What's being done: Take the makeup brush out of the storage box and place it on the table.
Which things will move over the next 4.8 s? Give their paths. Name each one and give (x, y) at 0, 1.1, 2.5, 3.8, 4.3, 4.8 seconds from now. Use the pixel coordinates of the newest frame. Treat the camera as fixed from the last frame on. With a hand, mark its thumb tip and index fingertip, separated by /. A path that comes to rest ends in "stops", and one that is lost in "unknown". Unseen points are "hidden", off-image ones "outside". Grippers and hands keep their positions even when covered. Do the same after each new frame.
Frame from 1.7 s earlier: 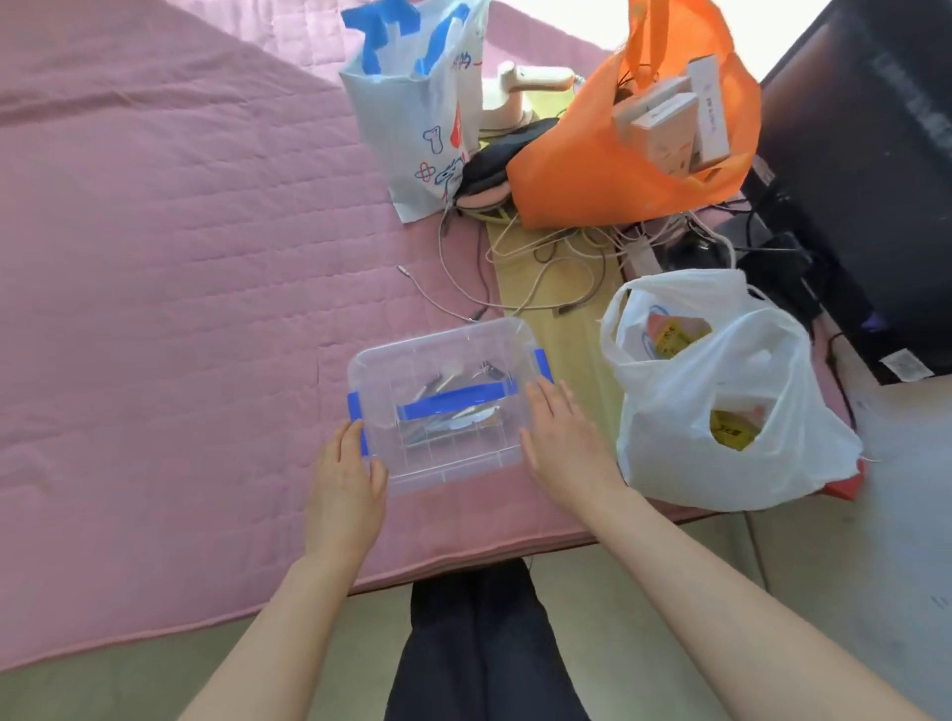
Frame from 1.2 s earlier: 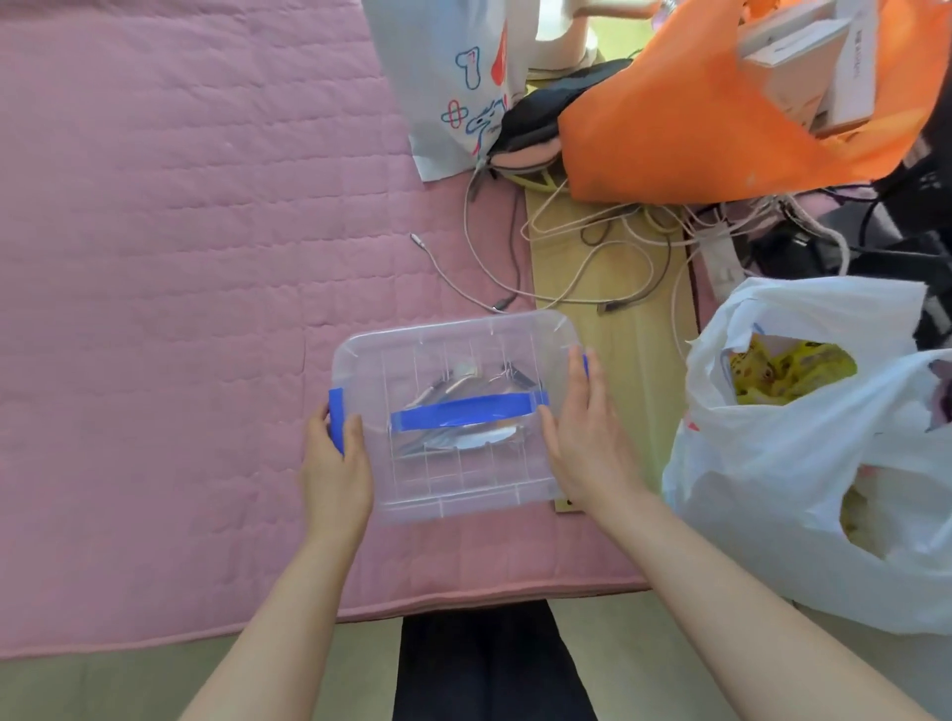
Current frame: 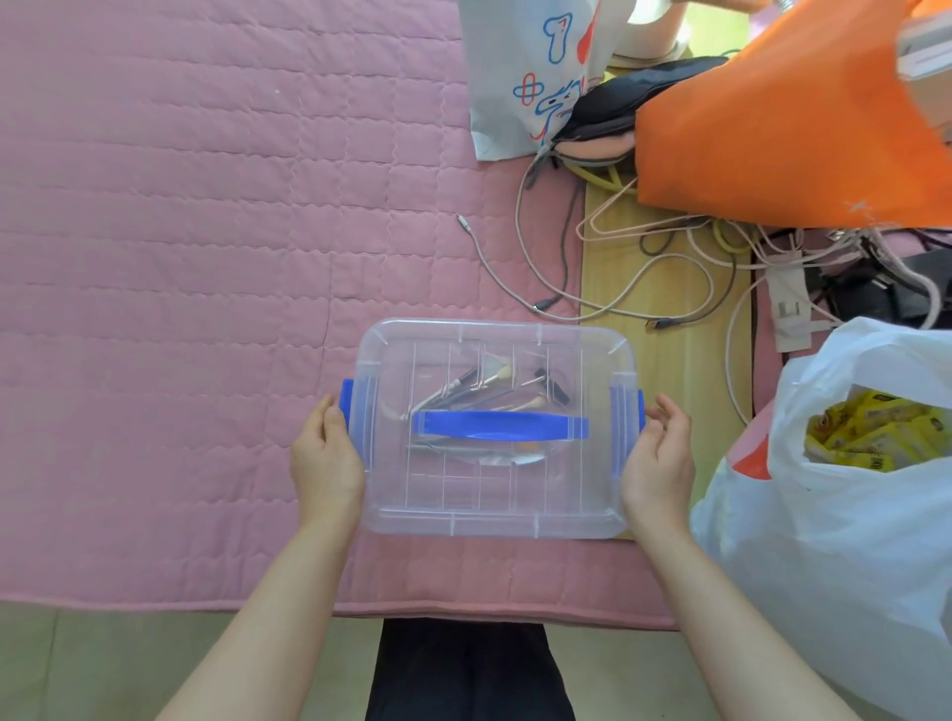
clear plastic lid with blue handle: (495, 427) (503, 411) (477, 240) (479, 249) stops
orange eyeshadow in clear square case: hidden hidden (528, 439) (528, 439) (528, 439) (507, 439)
left hand: (333, 414)/(358, 402) (474, 424)/(486, 388) (455, 239)/(457, 224) (441, 328)/(455, 303) (481, 430)/(483, 416) (524, 438)/(529, 418)
right hand: (662, 425)/(661, 396) (532, 435)/(539, 402) (499, 248)/(503, 229) (518, 339)/(536, 293) (544, 437)/(546, 395) (552, 441)/(543, 421)

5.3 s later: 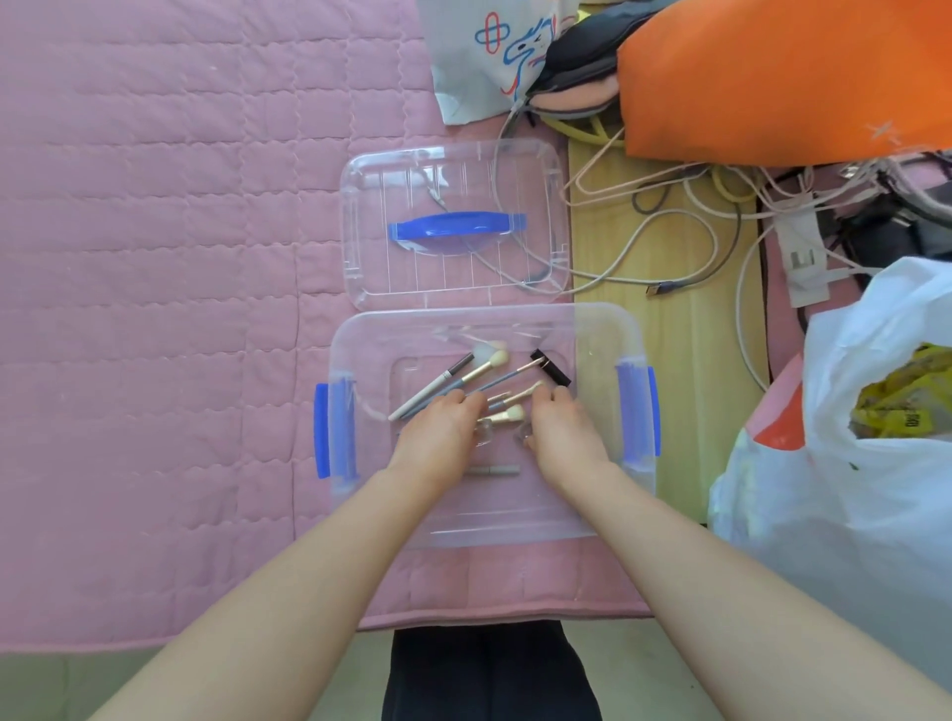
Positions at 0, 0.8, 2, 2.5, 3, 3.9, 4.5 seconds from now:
white makeup pencil with dark cap: (431, 387) (448, 372) (444, 371) (448, 385) (451, 390) (434, 442) outside
gray makeup pencil: (491, 470) (491, 470) (491, 470) (491, 470) (450, 446) (504, 455) hidden
black lipstick tube: (550, 369) (538, 358) (535, 388) (514, 415) (472, 422) (547, 463) (643, 705)
orange eyeshadow in clear square case: (482, 431) hidden hidden hidden hidden hidden outside
left hand: (474, 428)/(479, 411) (440, 400)/(440, 389) (422, 396)/(419, 383) (431, 407)/(427, 397) (423, 404)/(430, 398) (476, 446)/(452, 461) outside
right hand: (531, 429)/(541, 399) (546, 405)/(535, 371) (545, 407)/(548, 376) (512, 425)/(517, 407) (510, 482)/(509, 461) (544, 477)/(542, 479) outside

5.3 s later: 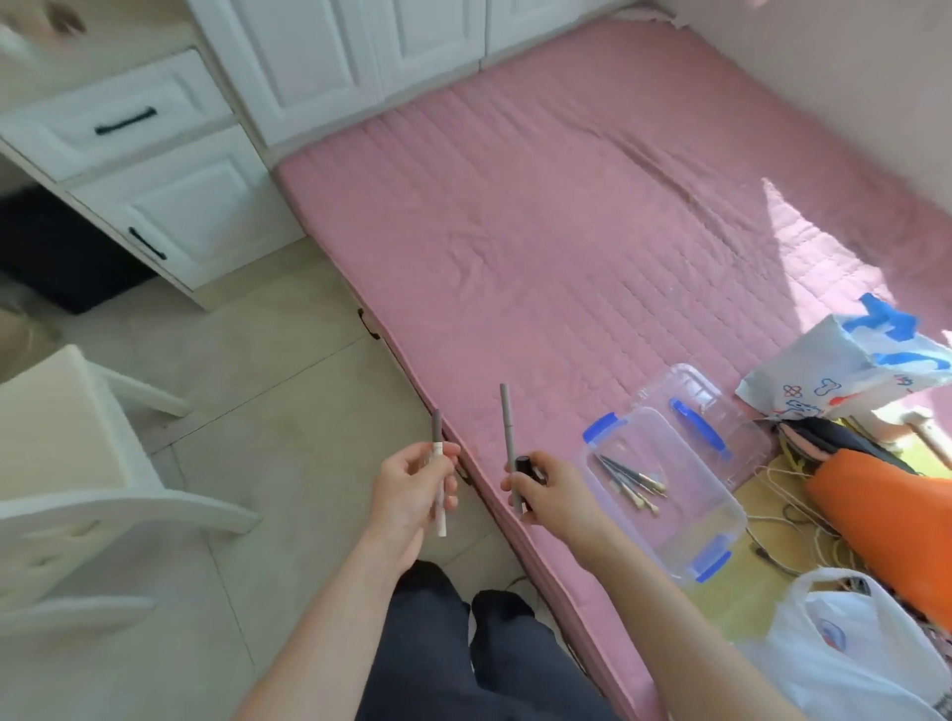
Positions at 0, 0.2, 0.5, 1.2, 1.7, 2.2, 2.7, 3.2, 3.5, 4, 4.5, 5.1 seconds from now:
white makeup pencil with dark cap: (439, 473) (360, 458) (260, 436) (183, 337) (161, 269) (85, 191) (34, 135) (57, 62) (77, 40) (106, 31) stops
gray makeup pencil: (510, 444) (437, 418) (326, 382) (210, 274) (185, 190) (122, 113) (67, 51) (72, 4) outside outside outside (109, 4)
black lipstick tube: (528, 471) (454, 446) (338, 408) (222, 285) (195, 191) (127, 113) (65, 48) outside outside outside outside outside
orange eyeshadow in clear square case: hidden hidden hidden (154, 322) (146, 232) (67, 149) (13, 92) (40, 20) outside (91, 0) stops
left hand: (450, 469)/(460, 455) (364, 454)/(369, 443) (219, 410)/(251, 410) (150, 308)/(151, 296) (137, 218)/(133, 219) (57, 143)/(57, 137) outside/(2, 80) (28, 16)/(27, 8) outside outside outside outside
right hand: (516, 483)/(510, 481) (443, 459)/(442, 457) (336, 418)/(331, 416) (221, 299)/(212, 294) (196, 210)/(184, 196) (132, 132)/(120, 118) (73, 64)/(66, 58) (80, 15)/(73, 13) outside outside outside/(118, 5) (112, 6)/(115, 12)

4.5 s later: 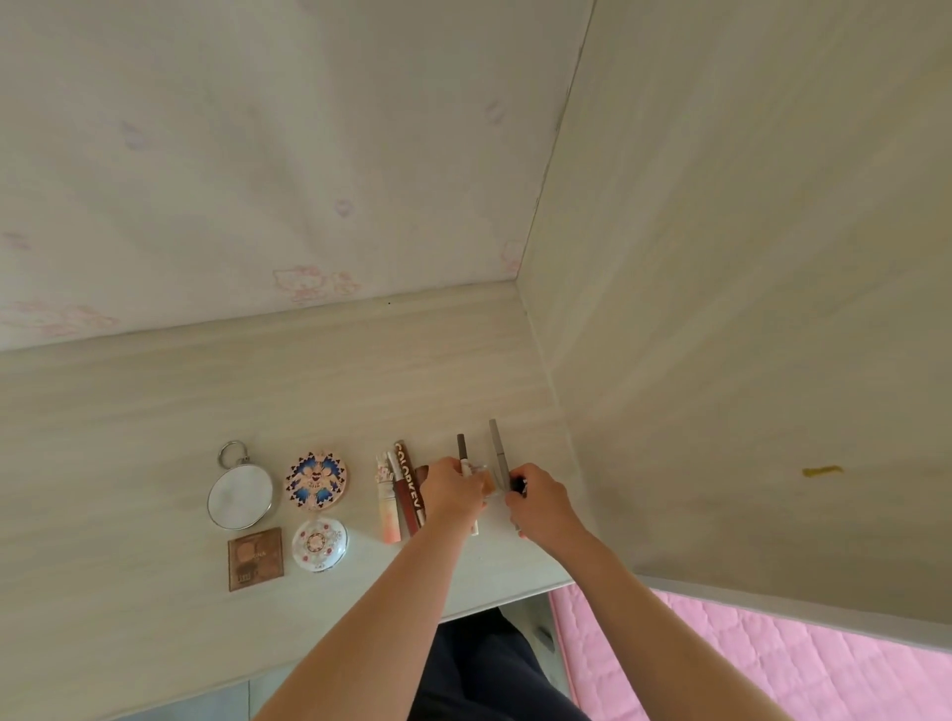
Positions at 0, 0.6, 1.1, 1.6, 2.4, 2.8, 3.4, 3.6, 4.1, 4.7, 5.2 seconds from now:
white makeup pencil with dark cap: (466, 473) (456, 458) (444, 453) (436, 465) stops
gray makeup pencil: (503, 467) (486, 454) (470, 449) (448, 481) (436, 453) stops
black lipstick tube: (518, 485) (501, 469) (487, 467) (465, 493) (462, 515) (458, 507) stops
orange eyeshadow in clear square case: (483, 480) (473, 469) (464, 463) (472, 460) stops
left hand: (476, 478)/(477, 477) (463, 462)/(468, 465) (449, 463)/(442, 468) (436, 468)/(422, 449) (465, 511)/(448, 473) (465, 509)/(447, 476) (461, 504)/(449, 472) (459, 503)/(449, 470) (440, 506)/(433, 469) (421, 537)/(431, 486) (474, 653)/(512, 602)
right hand: (515, 492)/(507, 482) (495, 475)/(489, 468) (479, 469)/(474, 466) (458, 496)/(452, 484) (473, 512)/(477, 486) (500, 458)/(495, 503) (479, 503)/(484, 495) (481, 489)/(492, 485) (488, 489)/(497, 473) (471, 554)/(505, 504) outside/(570, 683)

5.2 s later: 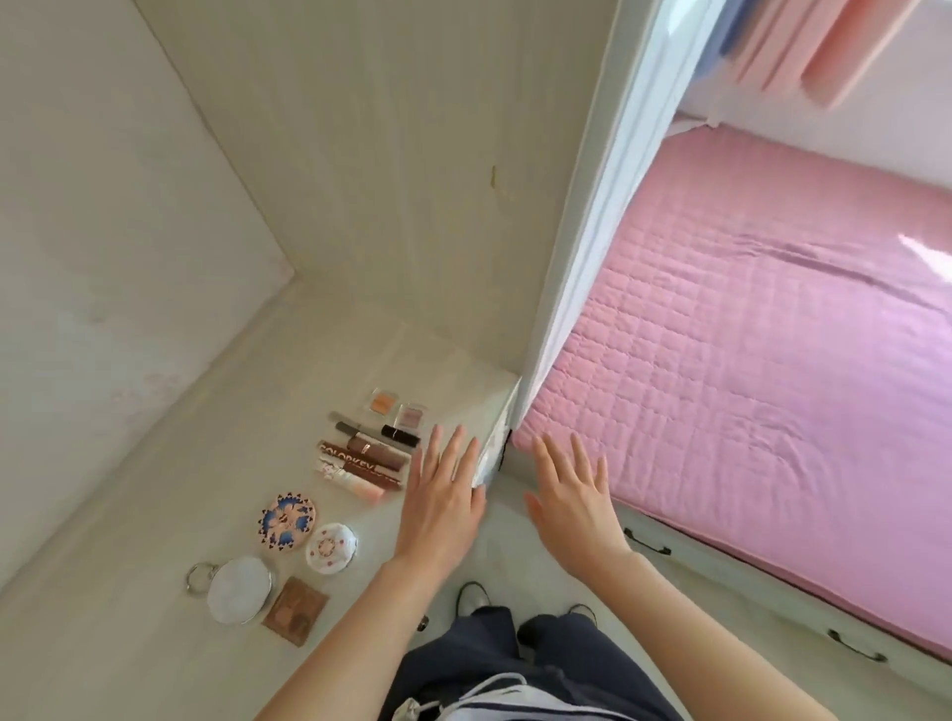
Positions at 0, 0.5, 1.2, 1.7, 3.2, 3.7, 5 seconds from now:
left hand: (480, 478)/(474, 432) (672, 519)/(686, 468) outside outside outside outside outside
right hand: (530, 490)/(540, 434) (727, 549)/(764, 510) outside outside outside outside outside

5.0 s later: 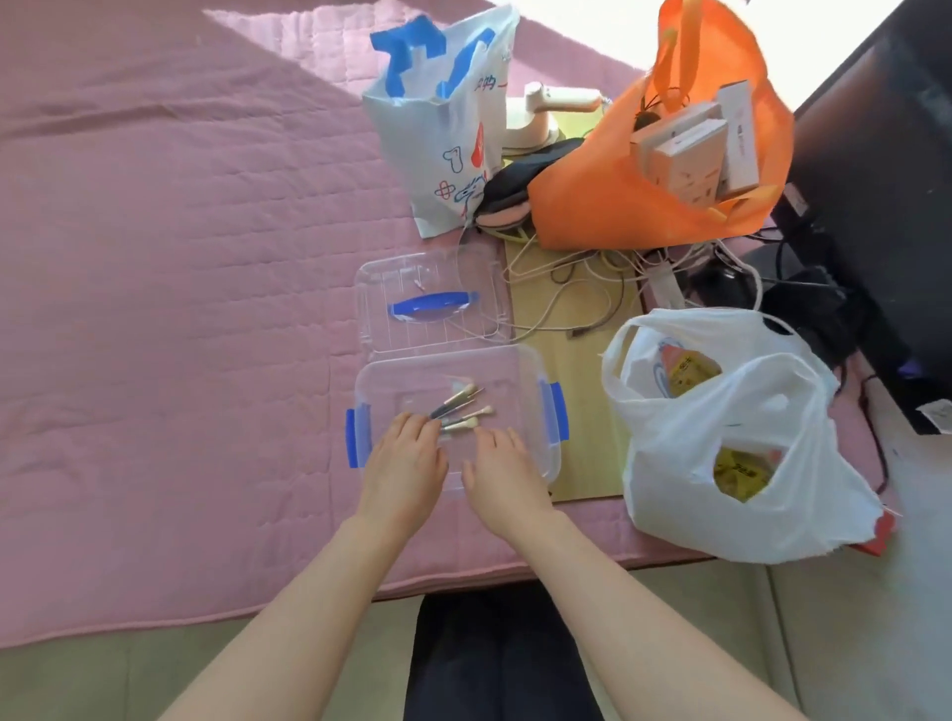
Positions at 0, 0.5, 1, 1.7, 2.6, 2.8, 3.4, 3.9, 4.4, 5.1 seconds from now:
bunch of gray-handled makeup brushes: (451, 401) (454, 396) (455, 396) (444, 396) (440, 400) (439, 404) (435, 408) (437, 407) (437, 478) outside
bunch of blue-gray makeup brushes: (463, 421) (461, 420) (468, 422) (483, 422) (480, 422) (466, 418) (474, 433) (491, 430) (524, 501) outside
left hand: (432, 445)/(435, 425) (426, 414)/(433, 410) (426, 412)/(432, 403) (436, 406)/(431, 412) (434, 415)/(431, 415) (431, 415)/(430, 417) (426, 416)/(426, 422) (435, 426)/(442, 423) (451, 509)/(459, 499) outside
right hand: (468, 456)/(479, 428) (450, 431)/(446, 432) (463, 425)/(468, 434) (477, 411)/(476, 419) (471, 412)/(474, 422) (452, 406)/(458, 416) (479, 417)/(483, 423) (487, 407)/(476, 410) (496, 485)/(478, 483) outside

